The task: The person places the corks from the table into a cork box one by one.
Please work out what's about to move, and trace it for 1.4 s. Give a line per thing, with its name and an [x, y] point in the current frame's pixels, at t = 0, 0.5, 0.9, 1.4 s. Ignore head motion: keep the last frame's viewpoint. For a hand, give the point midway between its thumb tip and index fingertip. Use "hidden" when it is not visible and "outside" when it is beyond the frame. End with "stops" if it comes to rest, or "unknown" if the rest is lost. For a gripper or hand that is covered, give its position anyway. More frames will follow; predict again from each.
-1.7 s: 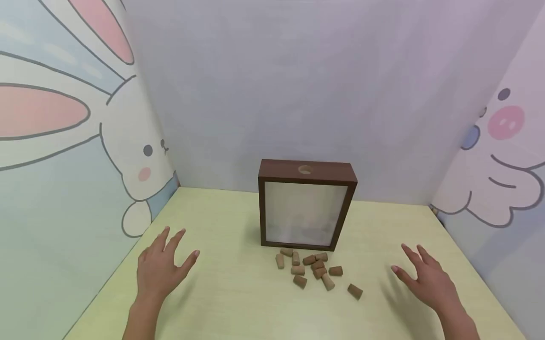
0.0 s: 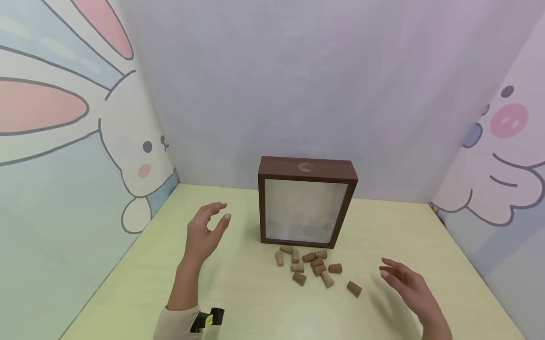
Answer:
left hand: [224, 214] [241, 189] [251, 175] [259, 165]
right hand: [387, 270] [375, 266] [363, 272] [355, 283]

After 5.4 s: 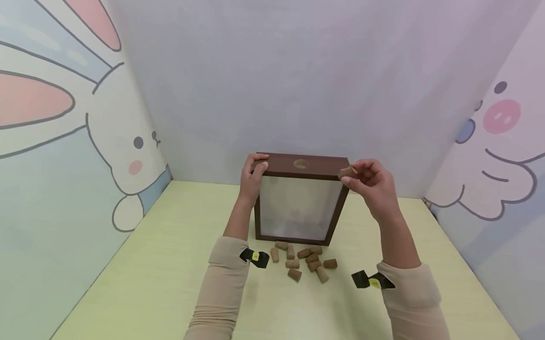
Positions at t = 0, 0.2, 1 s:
brown cork: [346, 173] [346, 162] [316, 150]
right hand: [351, 176] [352, 162] [318, 147]

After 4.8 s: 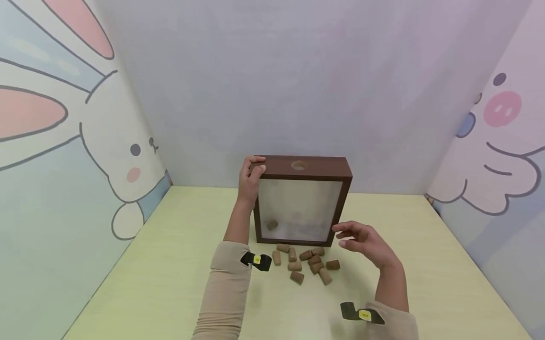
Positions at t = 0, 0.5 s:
right hand: [340, 239] [341, 254]

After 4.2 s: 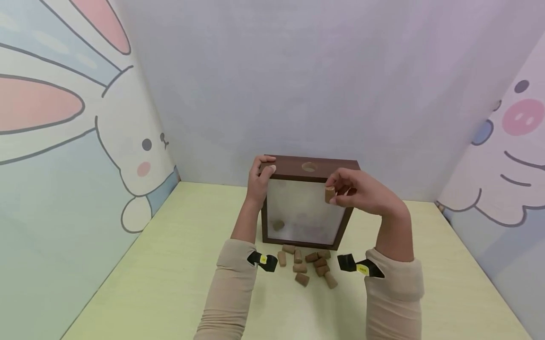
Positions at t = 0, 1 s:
brown cork: [330, 195] [325, 159]
right hand: [331, 197] [327, 159]

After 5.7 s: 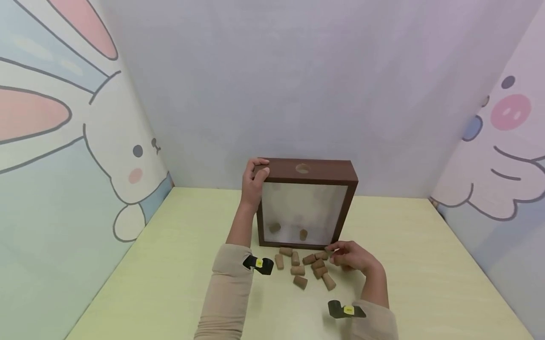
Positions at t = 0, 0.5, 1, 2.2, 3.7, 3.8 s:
tan cork: [321, 255] [321, 256] [326, 256] [337, 231] [323, 157] [320, 154]
right hand: [330, 258] [328, 262] [333, 262] [336, 231] [328, 154] [324, 150]

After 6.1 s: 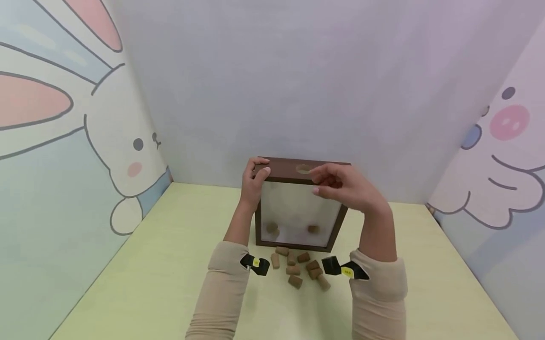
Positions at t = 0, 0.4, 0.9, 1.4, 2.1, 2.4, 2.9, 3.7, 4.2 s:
brown cork: [303, 258] [303, 258] [303, 258] [303, 258] [303, 258] [302, 257] [307, 249] [311, 228] [316, 212]
right hand: [313, 184] [311, 208] [311, 230] [307, 245] [307, 258] [305, 260] [309, 253] [312, 235] [317, 217]

